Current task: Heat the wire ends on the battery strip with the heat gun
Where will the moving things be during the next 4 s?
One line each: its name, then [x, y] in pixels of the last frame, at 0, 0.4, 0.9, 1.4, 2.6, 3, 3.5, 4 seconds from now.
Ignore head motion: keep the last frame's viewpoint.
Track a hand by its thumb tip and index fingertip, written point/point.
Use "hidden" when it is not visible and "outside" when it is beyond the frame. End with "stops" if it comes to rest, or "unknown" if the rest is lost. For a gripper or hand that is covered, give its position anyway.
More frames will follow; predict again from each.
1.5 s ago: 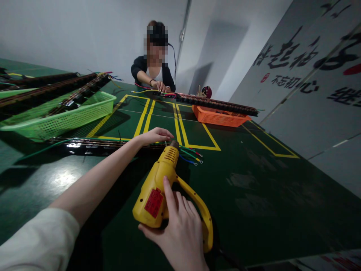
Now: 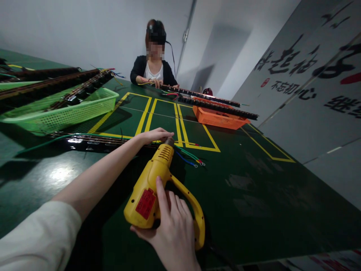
yellow heat gun: [153, 183] [174, 183] [188, 183] [156, 185] [177, 184] [152, 188] [173, 184] [180, 191]
left hand: [175, 134]/[171, 142] [175, 136]/[171, 142] [174, 136]/[172, 143] [175, 135]/[170, 143] [175, 136]/[172, 143] [175, 136]/[172, 143] [176, 136]/[172, 143] [175, 132]/[175, 136]
right hand: [130, 228]/[161, 175] [160, 218]/[184, 175] [172, 212]/[197, 176] [135, 227]/[164, 177] [162, 219]/[187, 176] [132, 229]/[160, 179] [158, 221]/[184, 176] [165, 230]/[191, 185]

